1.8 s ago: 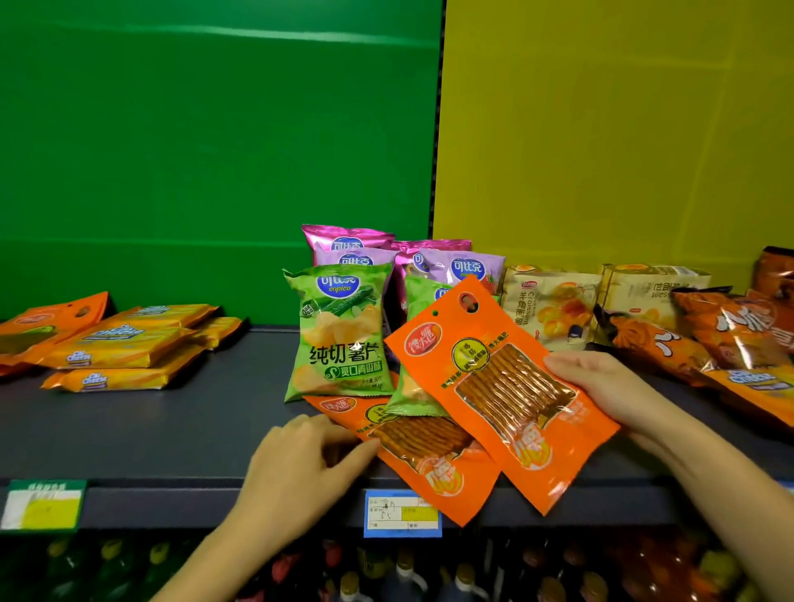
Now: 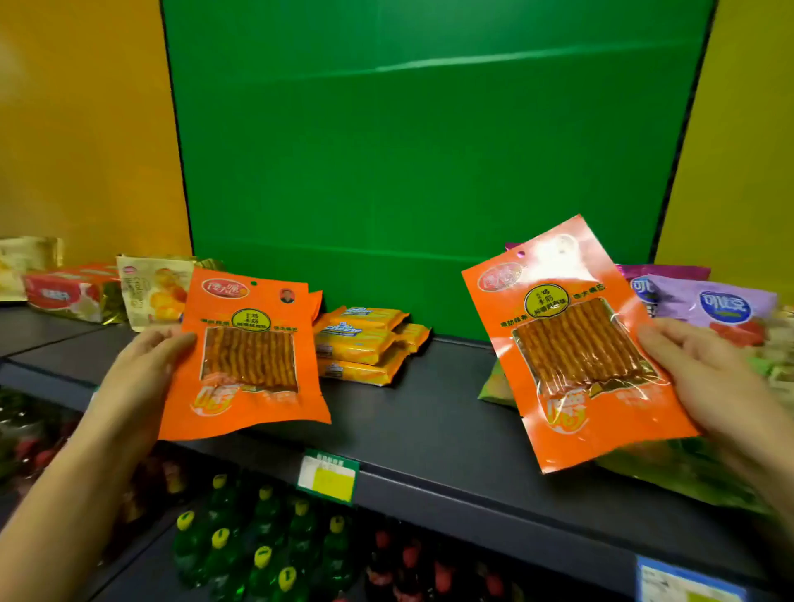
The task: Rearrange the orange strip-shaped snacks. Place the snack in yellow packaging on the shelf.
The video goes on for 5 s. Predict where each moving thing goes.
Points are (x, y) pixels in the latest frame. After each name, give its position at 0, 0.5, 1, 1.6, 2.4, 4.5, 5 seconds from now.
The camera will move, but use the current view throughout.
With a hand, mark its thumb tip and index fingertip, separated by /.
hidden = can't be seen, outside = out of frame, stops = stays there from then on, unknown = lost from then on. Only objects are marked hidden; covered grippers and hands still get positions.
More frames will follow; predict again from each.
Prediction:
orange spicy strip snack packet: (574, 344) (370, 313) (286, 307) (278, 320) (271, 321) hidden (244, 298)
orange spicy strip snack packet: (248, 357) (233, 309) (254, 317) hidden hidden hidden hidden
yellow croissant bag: (158, 293) (158, 293) (158, 293) (158, 293) (158, 293) hidden outside
yellow croissant bag: (25, 267) (25, 267) (25, 267) (25, 267) (25, 267) hidden outside
left hand: (195, 330)/(203, 340) (201, 289)/(201, 296) (243, 304)/(242, 300) (244, 305)/(250, 309) (237, 315)/(241, 312) unknown
right hand: (657, 327)/(599, 330) (396, 298)/(380, 314) (299, 290)/(289, 295) (279, 317)/(301, 314) (260, 315)/(303, 319) unknown

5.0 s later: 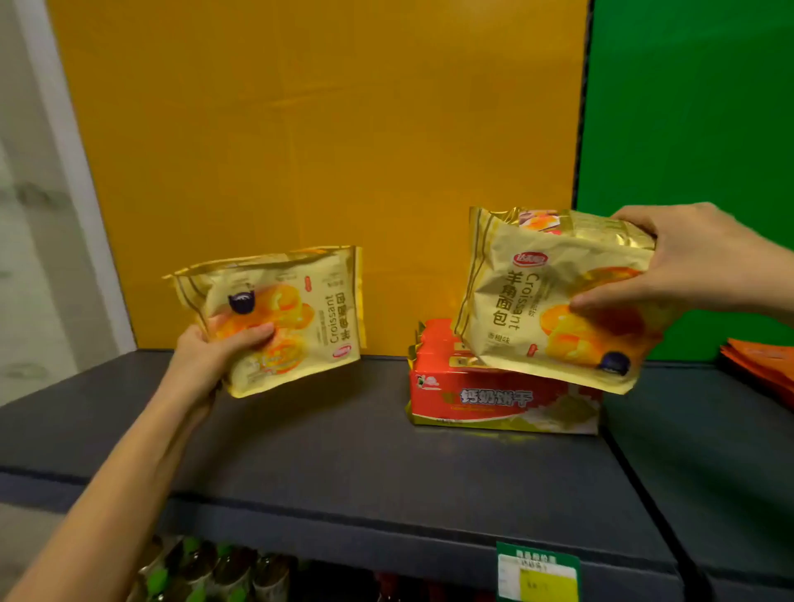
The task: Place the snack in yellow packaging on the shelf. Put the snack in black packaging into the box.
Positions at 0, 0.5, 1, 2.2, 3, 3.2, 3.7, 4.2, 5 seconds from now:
yellow croissant bag: (564, 302) outside hidden hidden hidden outside outside stops
yellow croissant bag: (279, 319) (553, 281) outside outside outside outside outside stops
left hand: (278, 333)/(266, 308) (567, 299)/(545, 272) outside unknown
right hand: (574, 305)/(592, 261) outside unknown

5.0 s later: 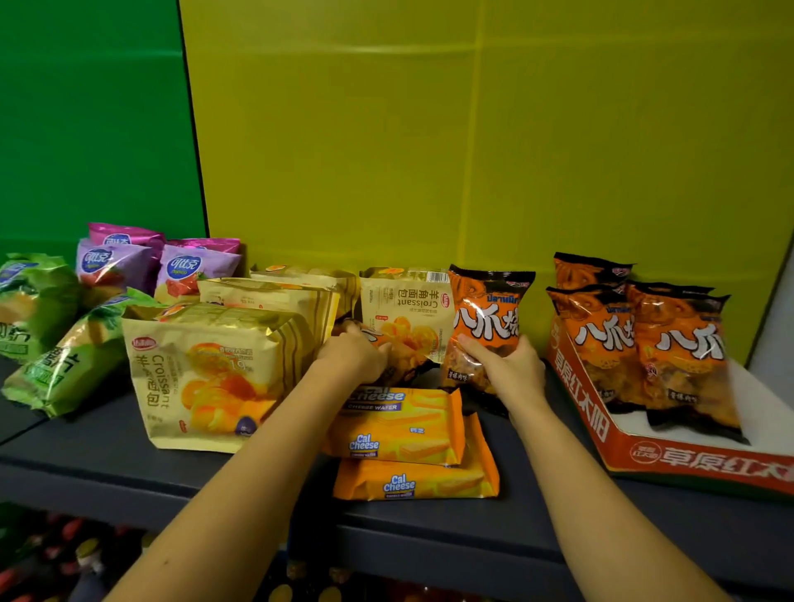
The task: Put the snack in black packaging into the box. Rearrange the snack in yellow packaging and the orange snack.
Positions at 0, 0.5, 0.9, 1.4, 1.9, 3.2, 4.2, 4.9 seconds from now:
yellow croissant bag: (213, 377) (213, 377) (213, 377) (213, 377) (213, 377) (213, 377) (213, 377) (222, 344)
yellow croissant bag: (273, 302) (273, 302) (273, 302) (273, 302) (273, 302) (273, 302) (273, 302) (270, 321)
orange and black snack bag: (486, 329) (486, 333) (487, 330) (493, 315) (711, 240) (758, 362) (731, 364) (731, 364)
orange and black snack bag: (388, 354) (383, 349) (378, 339) (386, 291) (506, 226) (644, 357) (616, 360) (616, 360)
left hand: (389, 341)/(344, 321) (395, 338)/(345, 335) (406, 342)/(347, 324) (415, 314)/(342, 241) (541, 259)/(472, 201) (673, 381)/(617, 334) (235, 329)/(225, 331) (90, 301)/(151, 323)
right hand: (459, 335)/(491, 334) (459, 339)/(491, 338) (460, 338)/(493, 336) (467, 327)/(503, 315) (675, 247)/(705, 230) (761, 382)/(752, 342) (450, 350)/(451, 317) (186, 336)/(241, 275)

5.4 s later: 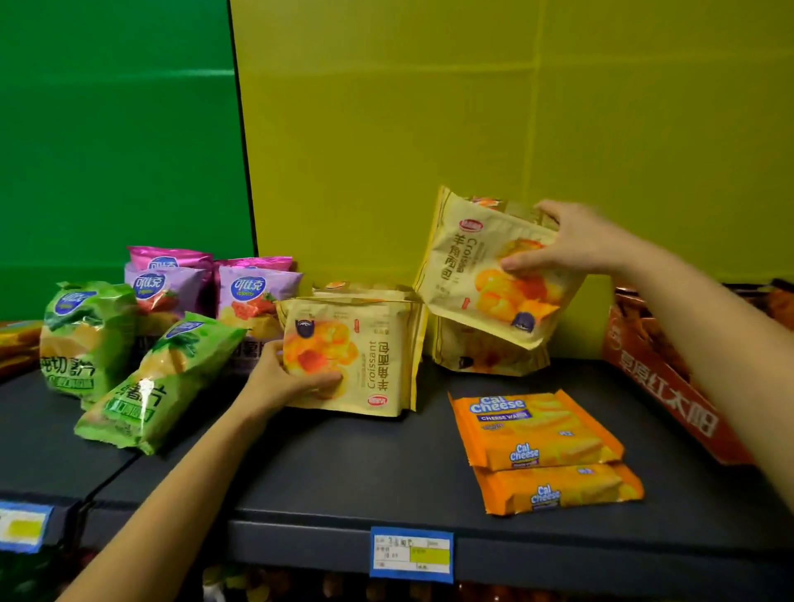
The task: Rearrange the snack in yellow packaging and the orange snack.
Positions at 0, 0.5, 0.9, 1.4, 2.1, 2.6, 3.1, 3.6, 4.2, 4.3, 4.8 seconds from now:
yellow croissant bag: (499, 269) (500, 345) (494, 346) (491, 343) (491, 343) (491, 343) (491, 343) hidden hidden hidden hidden
yellow croissant bag: (350, 354) (361, 344) (363, 343) (377, 342) (377, 342) (377, 342) (377, 342) hidden hidden hidden hidden
orange Cal Cheese wafer pack: (533, 428) (533, 428) (533, 428) (533, 428) (569, 427) (535, 384) (226, 408) outside outside outside (6, 290)
orange Cal Cheese wafer pack: (561, 485) (561, 485) (561, 485) (561, 485) (548, 477) (384, 415) outside outside outside outside outside
left hand: (344, 381)/(307, 349) (342, 374)/(315, 353) (348, 373)/(321, 345) (336, 364)/(312, 345) (503, 436)/(512, 438) (354, 413)/(333, 381) outside outside outside outside outside
right hand: (497, 268)/(517, 220) (496, 339)/(504, 288) (491, 337)/(490, 280) (531, 336)/(559, 342) (583, 410)/(585, 416) (555, 368)/(540, 359) (249, 386)/(247, 371) outside outside outside (12, 286)/(32, 283)

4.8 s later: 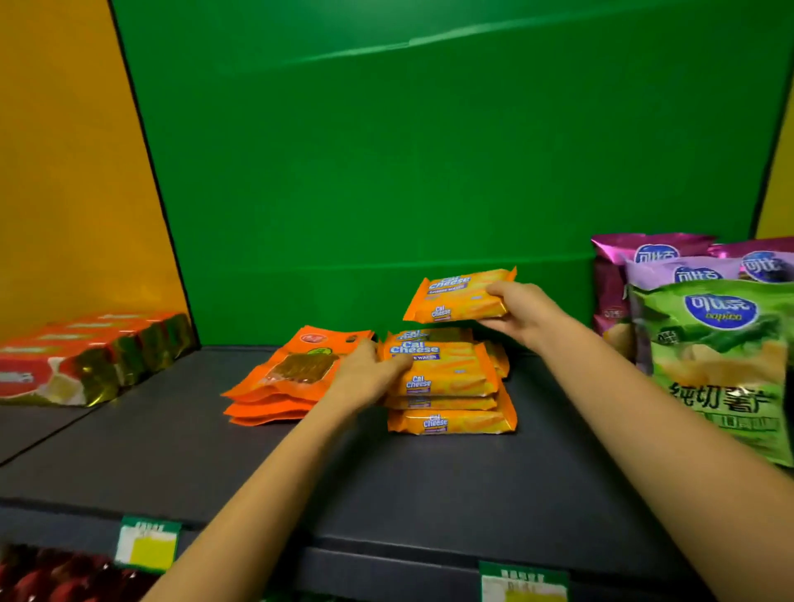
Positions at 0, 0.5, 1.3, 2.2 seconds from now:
orange Cal Cheese wafer pack: (460, 297) (439, 322) (450, 322) (447, 324)
orange Cal Cheese wafer pack: (438, 369) (442, 369) (457, 374) (451, 365)
left hand: (422, 350)/(393, 353) (407, 325)/(382, 332) (409, 321)/(433, 340) (418, 351)/(423, 356)
right hand: (484, 291)/(481, 287) (473, 321)/(475, 329) (491, 318)/(472, 339) (488, 347)/(466, 363)

